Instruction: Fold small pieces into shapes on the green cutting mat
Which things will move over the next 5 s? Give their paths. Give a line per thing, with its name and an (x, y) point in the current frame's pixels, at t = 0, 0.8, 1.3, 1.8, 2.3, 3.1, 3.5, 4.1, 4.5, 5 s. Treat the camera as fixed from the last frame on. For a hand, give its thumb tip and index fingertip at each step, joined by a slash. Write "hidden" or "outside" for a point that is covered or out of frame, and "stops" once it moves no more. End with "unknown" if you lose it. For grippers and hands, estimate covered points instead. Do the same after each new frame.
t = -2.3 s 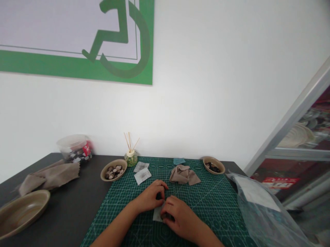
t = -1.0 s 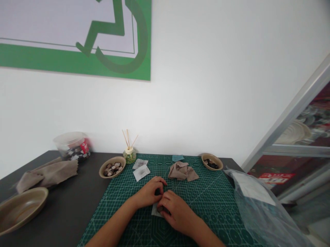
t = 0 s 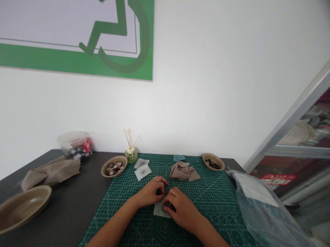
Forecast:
right hand: (165, 209)/(164, 205) (166, 215)/(162, 213) (166, 213)/(160, 213) (165, 216)/(159, 217) (166, 215)/(162, 214) (166, 214)/(161, 213) (166, 214)/(162, 212) (167, 212)/(161, 212) (165, 217)/(160, 212) (166, 216)/(162, 217)

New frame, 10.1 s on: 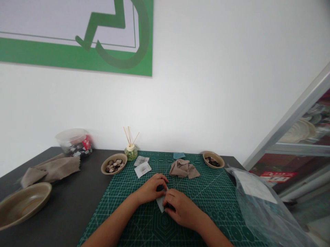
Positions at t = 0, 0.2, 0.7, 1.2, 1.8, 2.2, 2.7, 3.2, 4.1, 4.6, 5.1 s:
small gray-white paper square: (161, 202) (160, 202) (161, 202) (160, 203) (162, 202) (161, 202) (162, 195) (170, 188) (189, 179) stops
small gray-white paper square: (143, 169) (143, 169) (143, 169) (143, 169) (143, 169) (143, 169) (143, 169) (143, 168) (165, 188) (166, 200) (164, 196)
small gray-white paper square: (141, 160) (141, 160) (141, 160) (141, 160) (141, 160) (141, 160) (141, 160) (142, 161) (168, 175) stops
left hand: (164, 193)/(166, 192) (164, 192)/(167, 192) (164, 193)/(167, 192) (164, 192)/(167, 192) (164, 192)/(167, 192) (164, 192)/(167, 192) (160, 183)/(164, 182) (153, 177)/(154, 164) (161, 186)/(167, 183) (164, 197)/(170, 193) (161, 201)/(165, 190)
right hand: (166, 211)/(163, 209) (165, 212)/(161, 212) (166, 211)/(163, 209) (165, 211)/(161, 209) (166, 210)/(163, 209) (166, 209)/(163, 208) (167, 203)/(158, 201) (173, 194)/(164, 189) (181, 185)/(173, 180) (181, 181)/(174, 175) (173, 197)/(167, 192)

